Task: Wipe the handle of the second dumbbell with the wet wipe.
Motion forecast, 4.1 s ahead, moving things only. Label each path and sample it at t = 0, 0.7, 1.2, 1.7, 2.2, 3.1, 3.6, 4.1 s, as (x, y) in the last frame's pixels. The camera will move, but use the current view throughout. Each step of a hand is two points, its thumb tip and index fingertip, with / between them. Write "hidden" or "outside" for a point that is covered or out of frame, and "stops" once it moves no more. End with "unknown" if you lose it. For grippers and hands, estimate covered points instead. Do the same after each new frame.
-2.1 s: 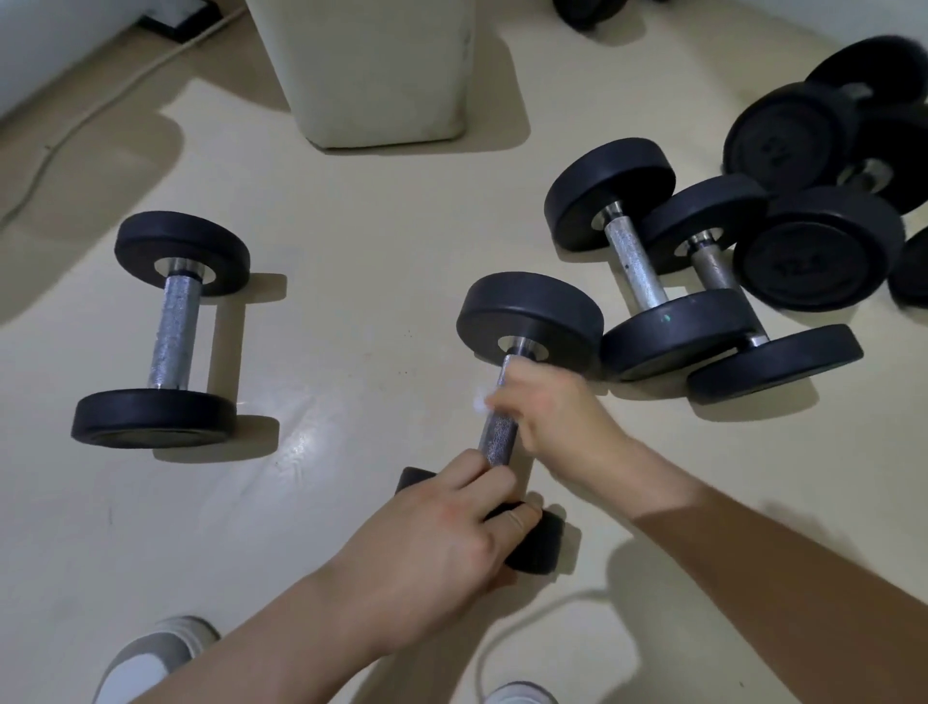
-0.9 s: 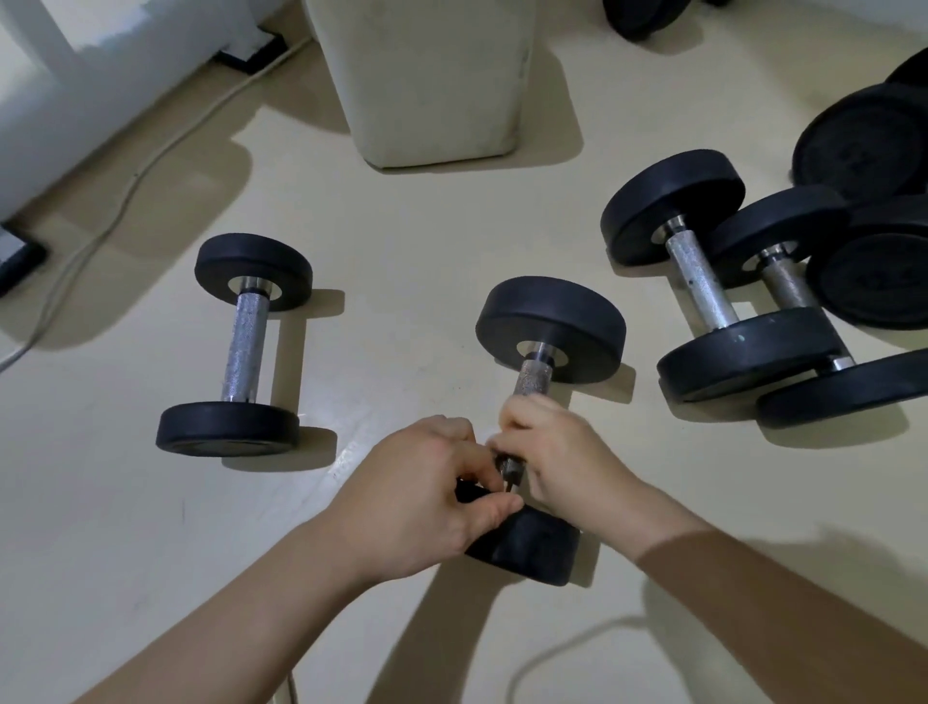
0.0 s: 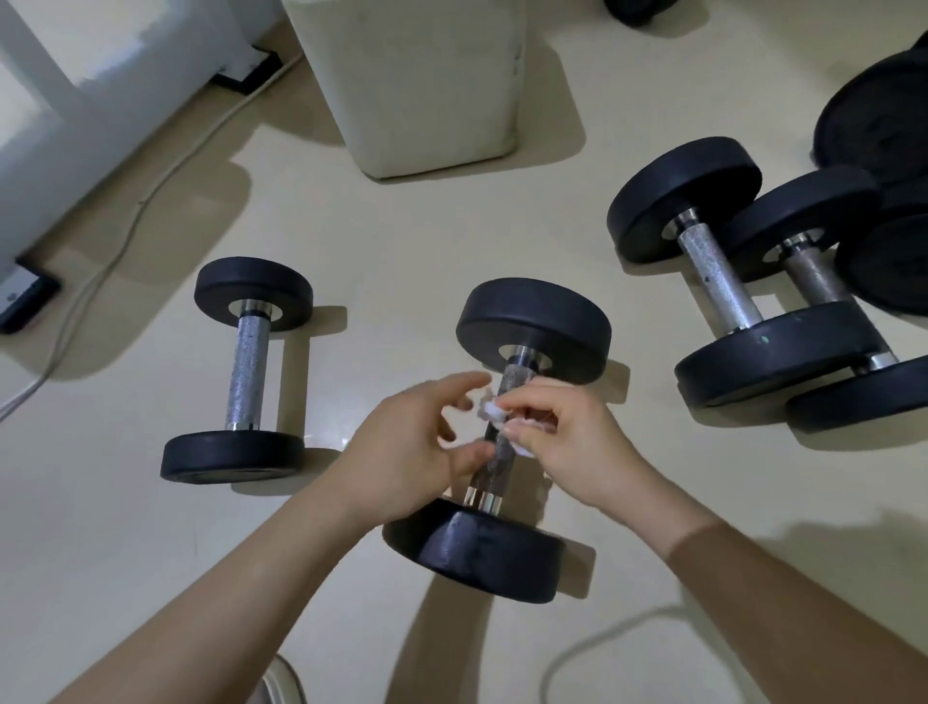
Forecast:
white wet wipe: (500, 418) (500, 399) (516, 439) (510, 413) (504, 388) (417, 395) (406, 377) (423, 373)
black dumbbell with chrome handle: (502, 435) (502, 435) (502, 435) (502, 435) (482, 429) (402, 419) (393, 407) (397, 412)
left hand: (495, 450)/(498, 397) (492, 396)/(491, 399) (512, 445)/(509, 446) (494, 438)/(494, 441) (503, 596)/(520, 540) (315, 514)/(391, 433) (338, 534)/(349, 479) (360, 522)/(389, 470)
right hand: (507, 421)/(491, 406) (506, 423)/(497, 406) (526, 455)/(516, 459) (503, 451)/(501, 441) (527, 385)/(512, 374) (442, 399)/(427, 394) (414, 368)/(406, 372) (434, 365)/(426, 372)

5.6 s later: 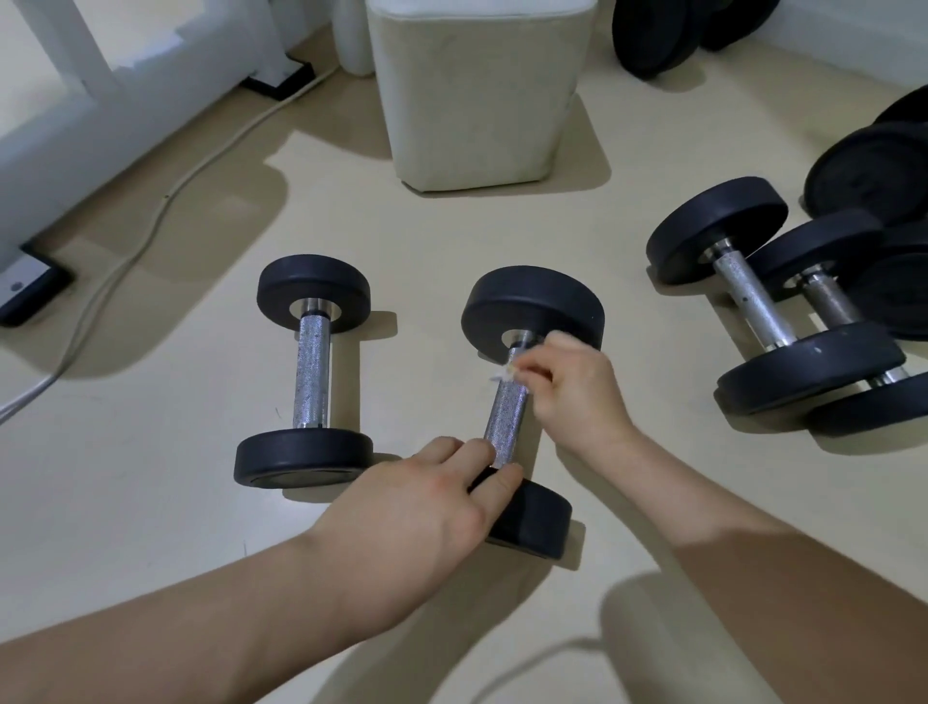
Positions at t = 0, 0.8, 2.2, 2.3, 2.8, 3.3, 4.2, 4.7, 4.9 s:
white wet wipe: (508, 376) (486, 415) (438, 388) (455, 442) (448, 367) (488, 469) (433, 370) (372, 479) (376, 400)
black dumbbell with chrome handle: (509, 412) (498, 397) (458, 414) (456, 414) (466, 412) (471, 410) (410, 428) (360, 434) (348, 438)
left hand: (424, 545)/(487, 469) (539, 524)/(539, 469) (457, 564)/(458, 491) (433, 555)/(465, 471) (431, 553)/(484, 471) (383, 604)/(473, 491) (342, 581)/(352, 561) (343, 546)/(321, 537) (330, 537)/(320, 519)
right hand: (525, 376)/(516, 381) (501, 427)/(495, 419) (456, 384)/(437, 395) (464, 430)/(441, 440) (460, 370)/(439, 374) (487, 454)/(475, 457) (435, 367)/(425, 361) (380, 465)/(368, 468) (385, 394)/(370, 393)

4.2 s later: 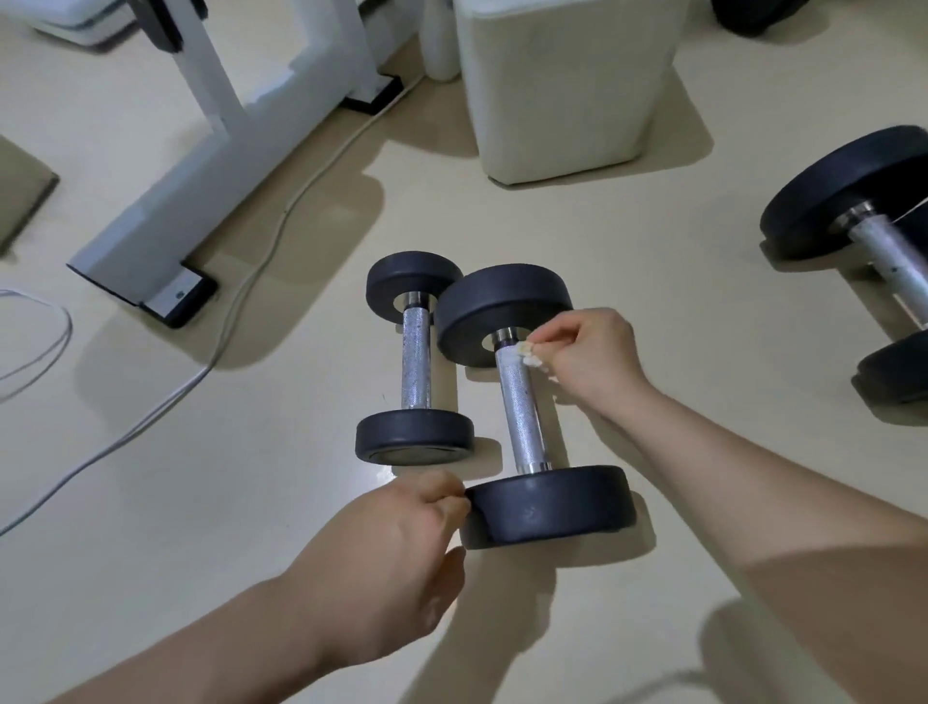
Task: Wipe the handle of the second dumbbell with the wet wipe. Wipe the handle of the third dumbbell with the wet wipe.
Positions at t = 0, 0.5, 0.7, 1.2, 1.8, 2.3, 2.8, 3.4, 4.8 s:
white wet wipe: (531, 356) (478, 458) (478, 384) (447, 386) (431, 462) (439, 382) (411, 371) (407, 482) (528, 176)
black dumbbell with chrome handle: (521, 406) (484, 410) (475, 414) (448, 419) (440, 419) (409, 413) stops
left hand: (461, 547)/(466, 532) (461, 515)/(440, 506) (446, 508)/(437, 490) (465, 557)/(420, 504) (419, 458)/(402, 502) (423, 457)/(443, 447) (411, 407)/(420, 368) (370, 453)/(390, 446) (546, 56)/(526, 199)
right hand: (532, 353)/(523, 347) (483, 446)/(474, 448) (486, 379)/(472, 377) (471, 375)/(455, 383) (444, 447)/(428, 457) (457, 373)/(438, 379) (427, 364)/(418, 365) (428, 486)/(417, 486) (576, 136)/(574, 139)

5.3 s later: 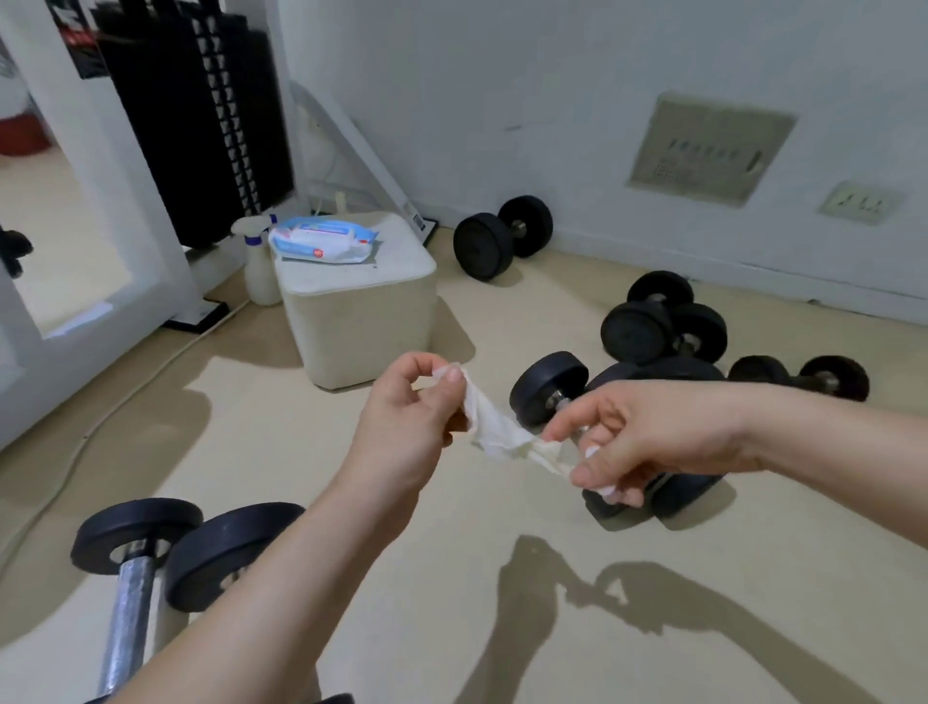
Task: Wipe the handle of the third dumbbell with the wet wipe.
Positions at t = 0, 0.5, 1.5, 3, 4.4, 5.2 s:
white wet wipe: (508, 433) (674, 382) (720, 423) (577, 486) (545, 466) (558, 513)
black dumbbell with tarnished metal handle: (583, 433) (583, 433) (583, 433) (523, 455) (541, 506) (539, 504)
left hand: (462, 368)/(458, 383) (647, 329)/(645, 341) (680, 403)/(685, 418) (582, 509)/(555, 496) (594, 534)/(554, 534) (559, 505)/(558, 510)
right hand: (580, 490)/(545, 460) (685, 389)/(656, 384) (717, 393)/(727, 402) (596, 509)/(579, 485) (561, 462)/(543, 468) (563, 498)/(541, 502)

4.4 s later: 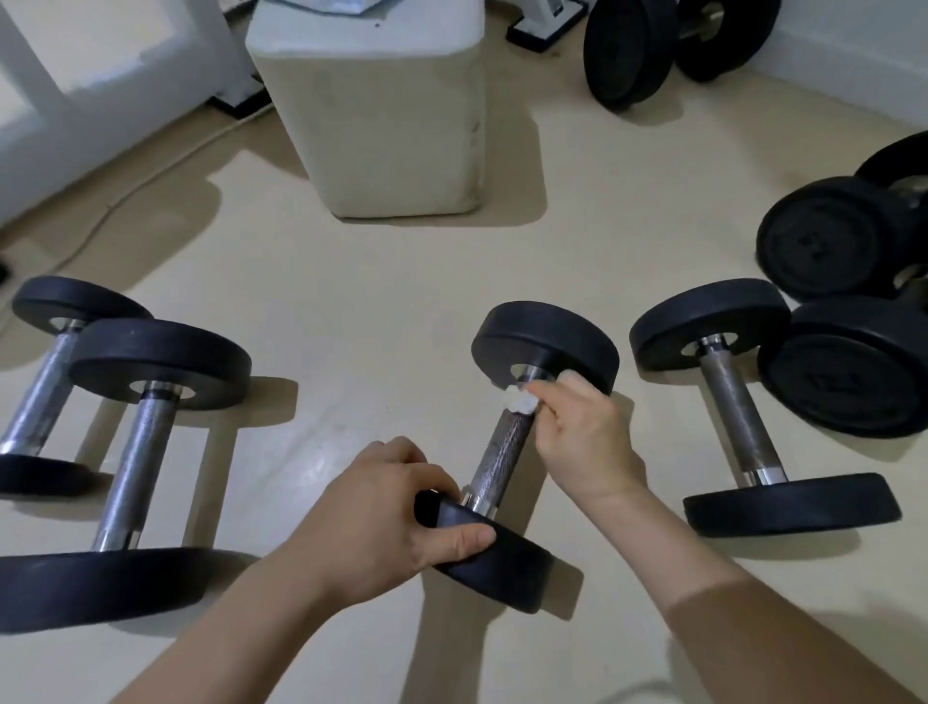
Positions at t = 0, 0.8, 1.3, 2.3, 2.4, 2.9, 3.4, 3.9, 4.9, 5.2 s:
white wet wipe: (521, 401) (502, 471) (527, 408) (529, 394) (534, 398) (557, 414) (569, 433) (527, 485) (523, 443) (517, 479)
black dumbbell with tarnished metal handle: (505, 447) (512, 439) (509, 454) (517, 448) (519, 452) (548, 465) (566, 480) (553, 462) (537, 461) (540, 455)
left hand: (491, 539)/(471, 498) (490, 466)/(495, 469) (486, 452)/(501, 398) (520, 519)/(518, 491) (534, 536)/(496, 470) (584, 635)/(532, 514) (603, 646)/(569, 539) (550, 620)/(533, 538) (531, 564)/(534, 532) (570, 596)/(514, 499)
right hand: (543, 405)/(521, 402) (519, 454)/(487, 447) (526, 411)/(512, 387) (546, 404)/(530, 412) (530, 455)/(515, 458) (573, 425)/(561, 432) (587, 449)/(575, 448) (543, 485)/(528, 488) (532, 449)/(525, 428) (538, 469)/(529, 475)

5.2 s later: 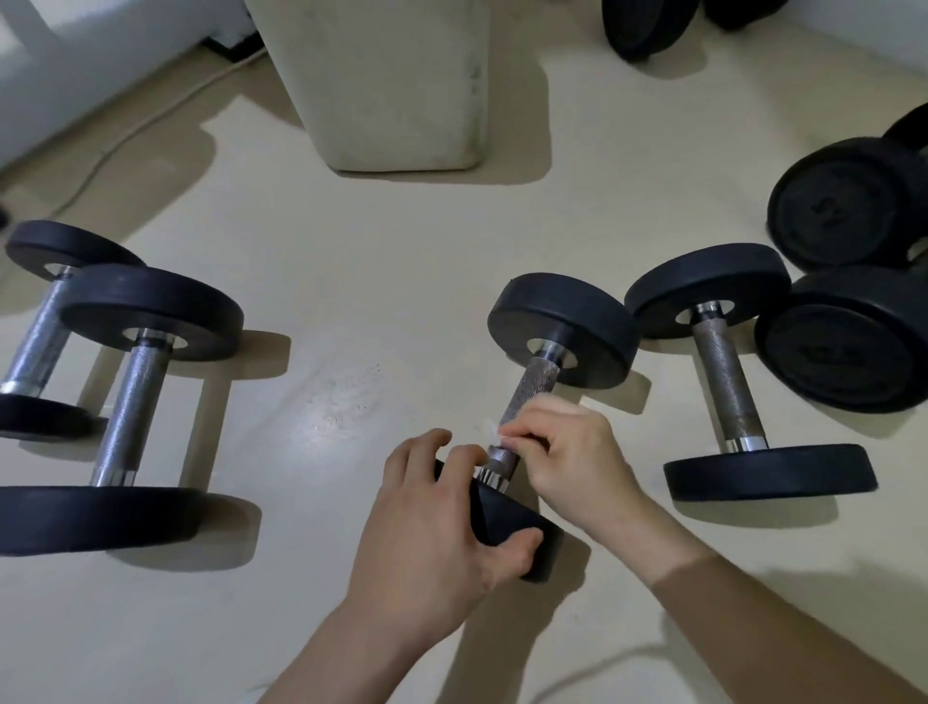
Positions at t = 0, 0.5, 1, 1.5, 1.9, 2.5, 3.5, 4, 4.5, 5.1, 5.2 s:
white wet wipe: (497, 437) (506, 414) (500, 350) (446, 398) (477, 342) (431, 333) (436, 324) (438, 319) (445, 335) (495, 372) (508, 384)
black dumbbell with tarnished metal handle: (521, 415) (519, 416) (488, 401) (459, 388) (463, 388) (431, 375) stops
left hand: (535, 546)/(491, 455) (530, 543)/(487, 443) (463, 537)/(505, 498) (425, 506)/(459, 447) (456, 593)/(489, 479) (405, 393)/(411, 386) (406, 416)/(421, 387) (420, 313)/(429, 319) (432, 330)/(439, 332) (478, 361)/(490, 365) (488, 393)/(492, 400)
right hand: (519, 428)/(509, 433) (525, 421)/(511, 419) (519, 361)/(506, 360) (466, 391)/(453, 392) (501, 345)/(484, 341) (453, 341)/(440, 342) (427, 372)/(413, 375) (452, 321)/(447, 329) (447, 347)/(442, 338) (503, 382)/(502, 374) (517, 380)/(508, 369)

